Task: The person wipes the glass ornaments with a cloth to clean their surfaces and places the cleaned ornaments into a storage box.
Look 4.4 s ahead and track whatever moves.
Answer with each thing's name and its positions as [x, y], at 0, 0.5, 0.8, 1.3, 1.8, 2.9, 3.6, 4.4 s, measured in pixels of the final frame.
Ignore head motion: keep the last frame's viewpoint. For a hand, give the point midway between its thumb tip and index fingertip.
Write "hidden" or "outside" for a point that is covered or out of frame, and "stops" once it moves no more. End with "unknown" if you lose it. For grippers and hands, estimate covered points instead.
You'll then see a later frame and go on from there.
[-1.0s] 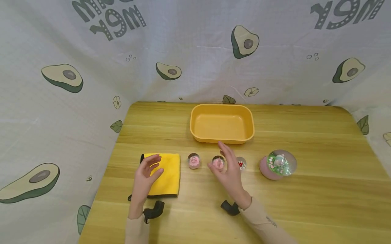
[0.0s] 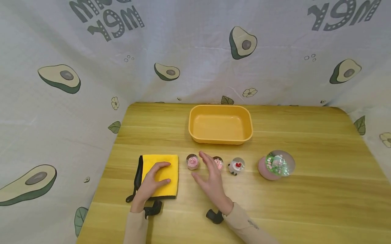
yellow cloth with black trim: [158, 176] [158, 176] [158, 176] [158, 176] [160, 176] [164, 175] [172, 172] [182, 166]
small snow globe with pink base: [192, 162] [192, 162] [192, 162] [193, 162] [193, 162] [190, 161] [204, 156] [219, 156]
left hand: [176, 173] [177, 175] [178, 175] [179, 175] [179, 176] [179, 172] [179, 168] [184, 162]
right hand: [203, 164] [198, 162] [198, 161] [198, 161] [198, 161] [196, 161] [209, 157] [225, 157]

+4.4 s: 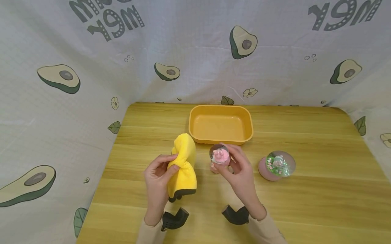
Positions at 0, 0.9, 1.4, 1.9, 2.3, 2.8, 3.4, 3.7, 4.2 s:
yellow cloth with black trim: [182, 166] [195, 163] [200, 167] [205, 170] [204, 170] [207, 173] [207, 172] [204, 170] [206, 173]
small snow globe with pink base: [220, 156] [215, 161] [217, 160] [219, 162] [217, 163] [218, 165] [219, 166] [216, 164] [219, 168]
left hand: [184, 162] [196, 158] [203, 158] [214, 159] [213, 159] [217, 164] [216, 165] [212, 161] [214, 166]
right hand: [225, 157] [226, 163] [227, 163] [227, 162] [228, 166] [232, 170] [230, 168] [227, 172] [229, 172]

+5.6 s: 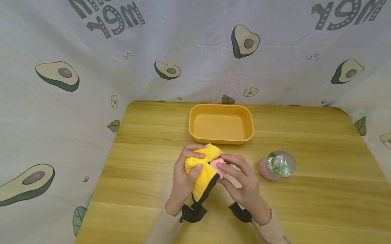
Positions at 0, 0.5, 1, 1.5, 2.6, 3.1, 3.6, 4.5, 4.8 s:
yellow cloth with black trim: [203, 171] [206, 173] [203, 171] [205, 173] [205, 173] [207, 174] stops
left hand: [210, 163] [213, 165] [210, 161] [212, 165] [212, 164] [214, 166] [217, 170] [216, 164] [216, 165]
right hand: [225, 174] [229, 173] [227, 176] [229, 174] [229, 177] [232, 172] [233, 167] [229, 170] [226, 173]

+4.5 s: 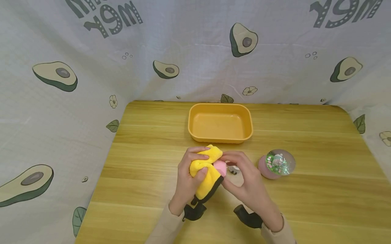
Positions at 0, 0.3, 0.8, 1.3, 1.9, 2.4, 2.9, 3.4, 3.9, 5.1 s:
yellow cloth with black trim: [206, 172] [207, 172] [205, 173] [205, 173] [203, 172] [198, 168] [201, 167] [202, 167] [207, 170] [206, 172]
small snow globe with pink base: [219, 167] [219, 168] [219, 169] [218, 170] [216, 169] [226, 163] [228, 161] [236, 162] [225, 165] [220, 167]
left hand: [215, 163] [215, 164] [213, 166] [212, 167] [209, 167] [202, 163] [207, 162] [208, 161] [213, 162] [215, 167]
right hand: [227, 169] [225, 172] [224, 173] [225, 174] [227, 171] [237, 166] [239, 161] [241, 161] [236, 165] [230, 168]

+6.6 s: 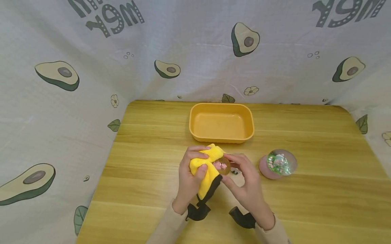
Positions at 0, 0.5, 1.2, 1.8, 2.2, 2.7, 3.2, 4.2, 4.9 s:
left hand: [214, 162] [217, 165] [211, 160] [217, 167] [214, 161] [217, 165] [216, 165] [220, 169] [220, 166]

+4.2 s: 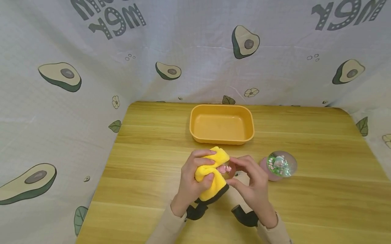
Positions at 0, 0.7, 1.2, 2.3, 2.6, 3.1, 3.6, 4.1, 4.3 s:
yellow cloth with black trim: [211, 174] [211, 172] [208, 171] [197, 170] [191, 172] [190, 173] [188, 173] stops
small snow globe with pink base: [225, 169] [225, 165] [225, 165] [222, 148] [220, 138] [213, 125] [207, 115] [204, 113] [204, 114]
left hand: [220, 170] [220, 166] [218, 164] [204, 163] [199, 164] [197, 165] stops
right hand: [236, 171] [235, 165] [232, 164] [230, 144] [227, 133] [220, 119] [214, 108] [210, 107] [210, 108]

